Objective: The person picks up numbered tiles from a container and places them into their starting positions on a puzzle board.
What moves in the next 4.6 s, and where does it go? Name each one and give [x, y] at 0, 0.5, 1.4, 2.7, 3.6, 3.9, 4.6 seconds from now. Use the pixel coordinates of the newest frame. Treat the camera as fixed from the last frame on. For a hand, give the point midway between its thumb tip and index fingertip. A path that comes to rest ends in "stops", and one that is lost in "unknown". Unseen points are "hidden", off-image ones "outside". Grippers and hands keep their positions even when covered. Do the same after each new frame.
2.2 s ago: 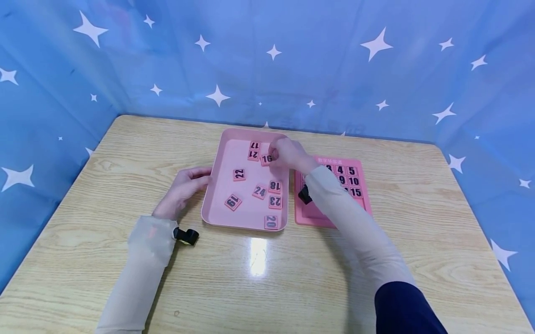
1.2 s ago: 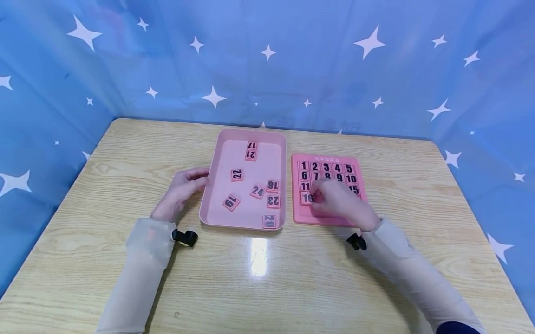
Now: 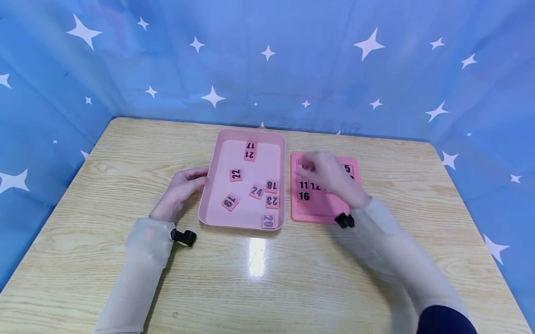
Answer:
pink number 17 tile: [250, 146] [250, 145] [249, 148] [250, 151] [288, 164] [313, 184] [322, 203]
right hand: [303, 172] [258, 144] [257, 152] [259, 155] [298, 167] [324, 186] [331, 207]

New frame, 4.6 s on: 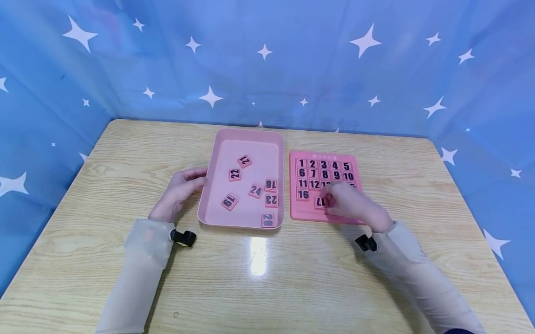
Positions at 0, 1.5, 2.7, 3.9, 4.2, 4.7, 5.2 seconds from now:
right hand: [329, 205] [333, 207] [322, 192] [271, 184] [271, 185] [264, 181] [270, 183]

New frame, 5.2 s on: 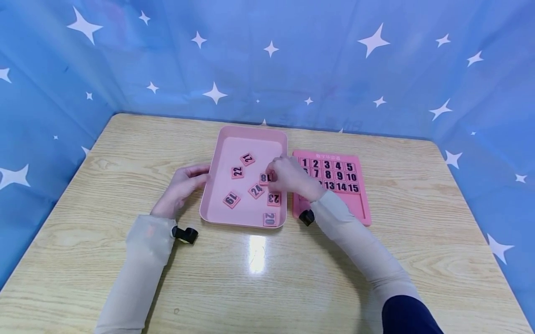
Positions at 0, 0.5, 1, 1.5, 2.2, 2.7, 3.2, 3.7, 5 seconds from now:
pink number 18 tile: [266, 178] [294, 174] [331, 191] [338, 200] [337, 200] [336, 200] [336, 198] [332, 196] hidden
right hand: [273, 182] [302, 178] [341, 194] [347, 205] [346, 206] [345, 202] [347, 206] [343, 206] [248, 189]

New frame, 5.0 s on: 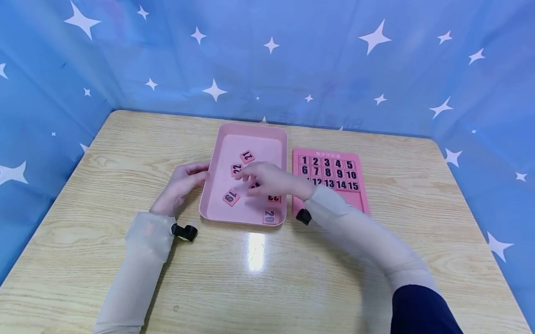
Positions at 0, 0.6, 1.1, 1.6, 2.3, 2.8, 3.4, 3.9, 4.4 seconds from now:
pink number 19 tile: [232, 197] [231, 197] [248, 189] [317, 189] [347, 202] [347, 201] [348, 200] [345, 197] [343, 196]
right hand: [248, 186] [240, 195] [257, 189] [327, 192] [357, 206] stops

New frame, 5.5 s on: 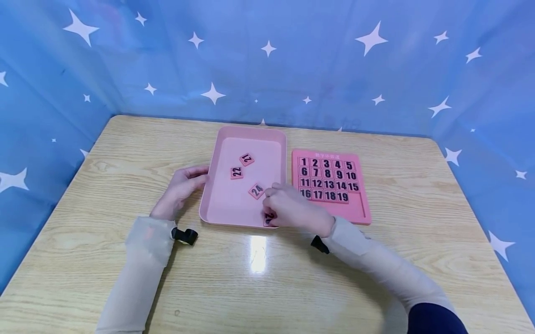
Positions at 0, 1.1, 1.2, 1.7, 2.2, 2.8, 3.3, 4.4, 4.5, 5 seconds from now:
pink number 20 tile: [269, 218] [270, 203] [280, 198] [343, 203] [358, 207] [358, 208] [356, 206] [356, 197] stops
right hand: [275, 220] [276, 205] [285, 202] [348, 206] [368, 210] [368, 209] [367, 211] [367, 201] [365, 198] [302, 167]

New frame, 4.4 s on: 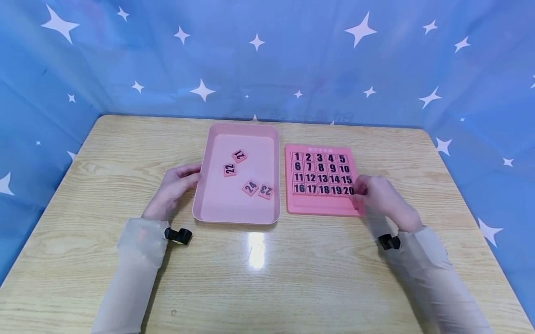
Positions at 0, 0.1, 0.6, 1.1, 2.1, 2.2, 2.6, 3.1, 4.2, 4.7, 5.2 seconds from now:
pink number 21 tile: [239, 156] [239, 156] [239, 156] [239, 156] [238, 157] [238, 156] [236, 155] [256, 147] [309, 201] [303, 200] [300, 200]
right hand: [360, 195] [358, 191] [294, 162] [247, 150] [245, 153] [246, 154] [245, 155] [265, 151] [317, 208] [314, 209] [312, 208]

